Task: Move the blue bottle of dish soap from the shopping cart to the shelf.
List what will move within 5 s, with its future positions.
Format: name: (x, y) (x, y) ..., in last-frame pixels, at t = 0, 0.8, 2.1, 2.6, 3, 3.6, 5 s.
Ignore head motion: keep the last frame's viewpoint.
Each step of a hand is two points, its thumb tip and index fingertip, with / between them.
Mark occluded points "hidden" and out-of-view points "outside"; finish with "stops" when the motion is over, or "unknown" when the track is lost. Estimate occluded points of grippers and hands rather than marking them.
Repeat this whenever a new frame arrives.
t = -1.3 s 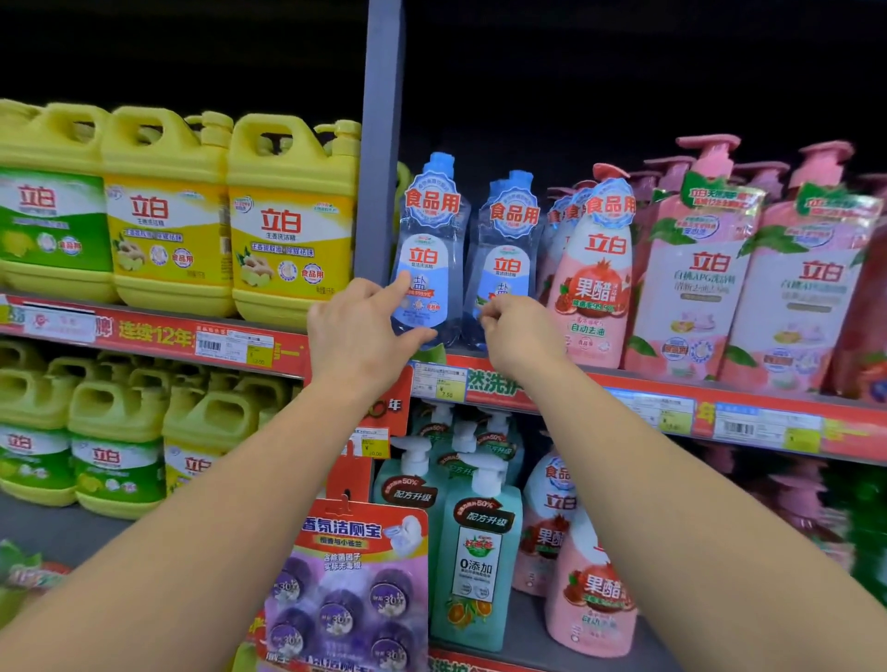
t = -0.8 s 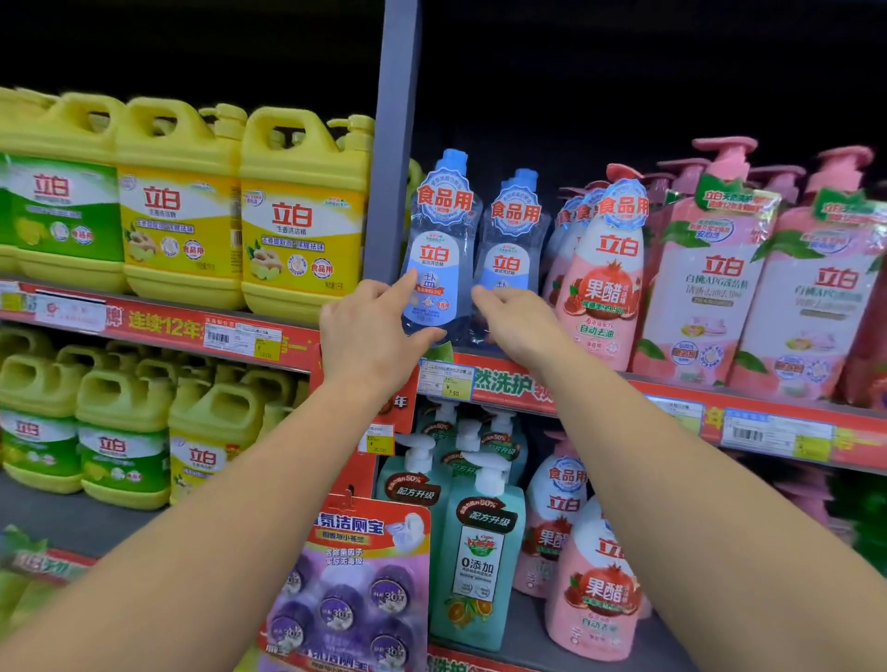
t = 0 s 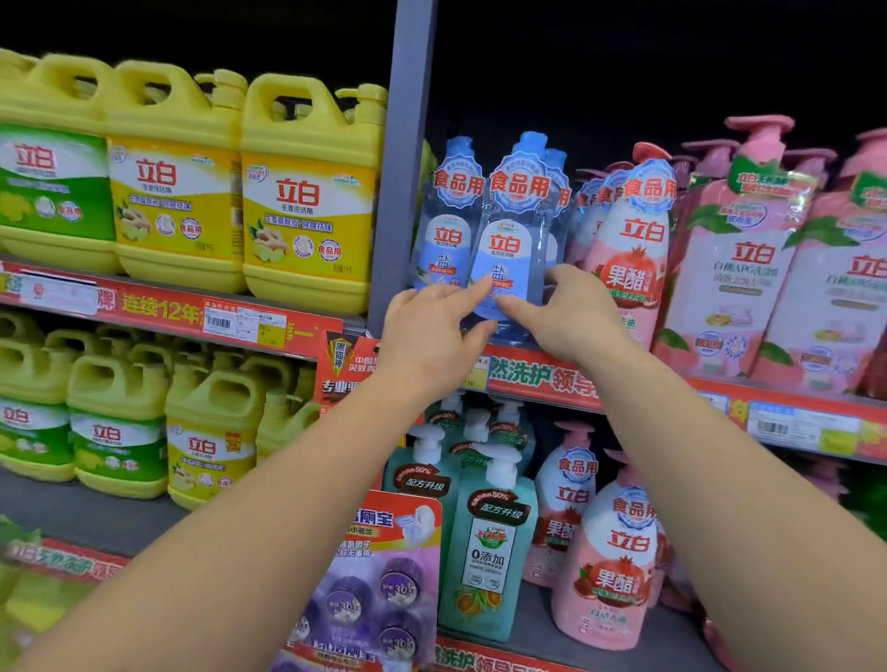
blue dish soap bottle: (509, 245) (544, 238) (528, 239) (488, 243) (485, 239) (477, 237) (478, 237)
left hand: (491, 315)/(484, 268) (472, 305)/(471, 282) (480, 309)/(465, 320) (485, 303)/(445, 254) (503, 315)/(479, 225) (496, 306)/(472, 219) (504, 313)/(463, 216)
right hand: (498, 291)/(526, 275) (533, 283)/(556, 273) (529, 285)/(538, 267) (492, 291)/(520, 273) (494, 295)/(516, 286) (504, 311)/(509, 295) (505, 323)/(509, 298)

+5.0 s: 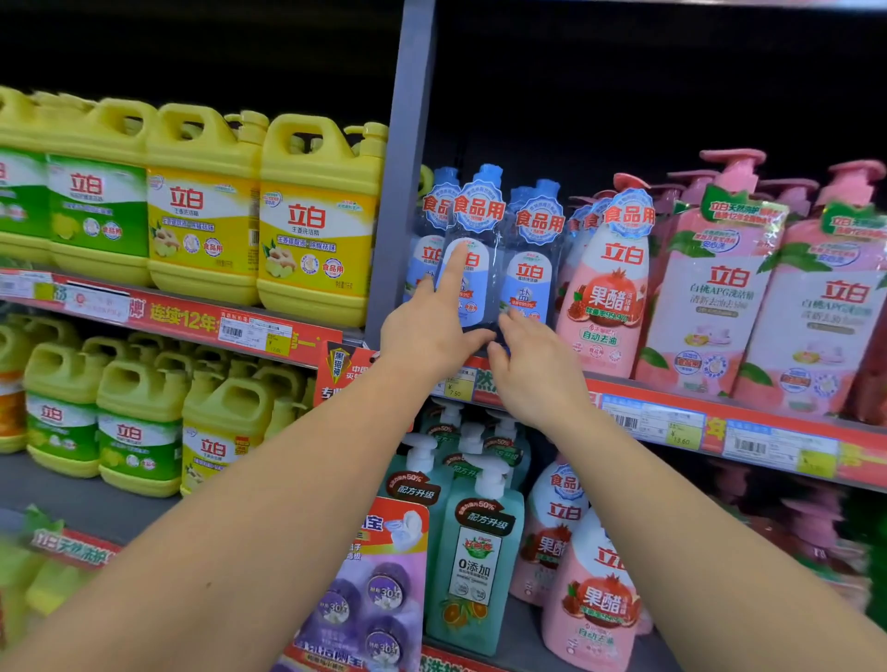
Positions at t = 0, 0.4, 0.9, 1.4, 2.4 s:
left hand: (492, 329)/(455, 239) (466, 332)/(447, 280) (462, 339)/(448, 292) (466, 350)/(450, 299) (465, 356)/(447, 303)
right hand: (492, 338)/(499, 315) (487, 336)/(500, 306) (486, 334)/(501, 305) (493, 333)/(522, 298) (477, 345)/(483, 303)

